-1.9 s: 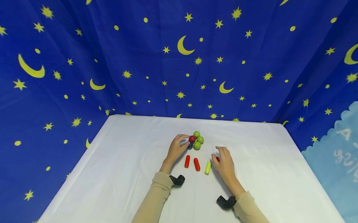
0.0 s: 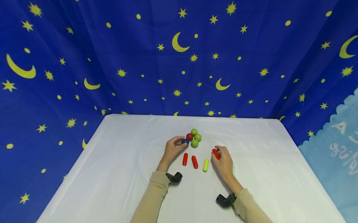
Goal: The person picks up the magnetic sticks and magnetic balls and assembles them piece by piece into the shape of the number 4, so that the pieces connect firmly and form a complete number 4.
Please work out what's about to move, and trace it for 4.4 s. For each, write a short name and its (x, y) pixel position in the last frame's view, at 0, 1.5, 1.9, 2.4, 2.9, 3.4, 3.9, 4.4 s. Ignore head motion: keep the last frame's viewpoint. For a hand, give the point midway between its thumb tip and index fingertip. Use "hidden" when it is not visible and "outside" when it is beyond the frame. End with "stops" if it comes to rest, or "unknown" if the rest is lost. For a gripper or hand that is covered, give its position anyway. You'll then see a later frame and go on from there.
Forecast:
red magnetic stick: (216, 154) (205, 143) (201, 145) (198, 147) (197, 146) (196, 146) (193, 143) (187, 139)
left hand: (184, 141) (185, 144) (186, 145) (187, 145) (187, 145) (186, 144) (183, 142) (178, 138)
right hand: (213, 150) (201, 142) (197, 145) (194, 146) (194, 146) (195, 145) (197, 142) (197, 140)

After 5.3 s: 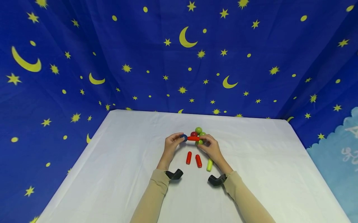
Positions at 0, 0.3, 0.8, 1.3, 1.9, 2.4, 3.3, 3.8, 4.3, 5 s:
green magnetic ball: (199, 142) (200, 143) (201, 143) (202, 142) (204, 141) (203, 141) (202, 141) (199, 144) (197, 145) (191, 147)
right hand: (197, 142) (197, 143) (198, 143) (200, 141) (202, 140) (201, 140) (201, 140) (197, 143) (195, 144) (189, 147)

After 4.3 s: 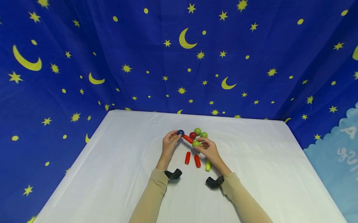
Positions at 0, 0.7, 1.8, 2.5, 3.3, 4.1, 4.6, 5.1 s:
red magnetic stick: (188, 139) (186, 139) (182, 140) stops
green magnetic ball: (196, 145) (190, 147) (183, 149) (182, 148) stops
red magnetic stick: (188, 158) (188, 158) (188, 158) (188, 158) (186, 160) (189, 151) stops
right hand: (194, 144) (188, 147) (185, 149) (186, 155) (186, 159) (190, 152) stops

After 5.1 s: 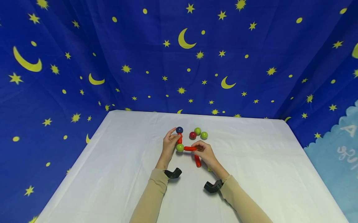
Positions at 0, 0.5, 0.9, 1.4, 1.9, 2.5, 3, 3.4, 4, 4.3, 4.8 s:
green magnetic ball: (204, 136) (204, 136) (204, 136) (204, 136) (204, 136) (204, 136) (204, 135) (205, 136) (204, 140) (202, 143) (200, 145)
right hand: (191, 149) (190, 150) (189, 150) (189, 149) (192, 145) (205, 136) (202, 135) (203, 136) (202, 139) (201, 142) (198, 146)

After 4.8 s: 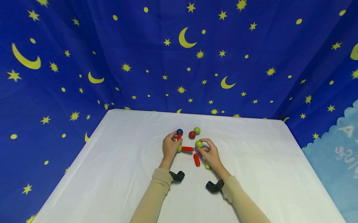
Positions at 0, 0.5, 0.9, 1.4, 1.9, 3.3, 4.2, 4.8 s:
right hand: (197, 145) (195, 147) (196, 149) (196, 151) (196, 151) (204, 157) (206, 164) (207, 160)

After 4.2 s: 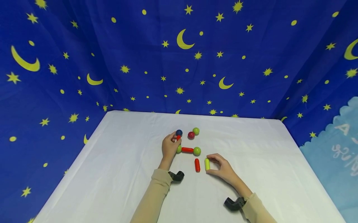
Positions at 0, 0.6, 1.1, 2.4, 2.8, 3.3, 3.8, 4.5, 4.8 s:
yellow-green magnetic stick: (207, 164) (208, 160) (208, 154) (202, 143) (200, 143) stops
right hand: (205, 164) (206, 160) (206, 154) (201, 143) (198, 142) (196, 143) (196, 142) (196, 141) (198, 138)

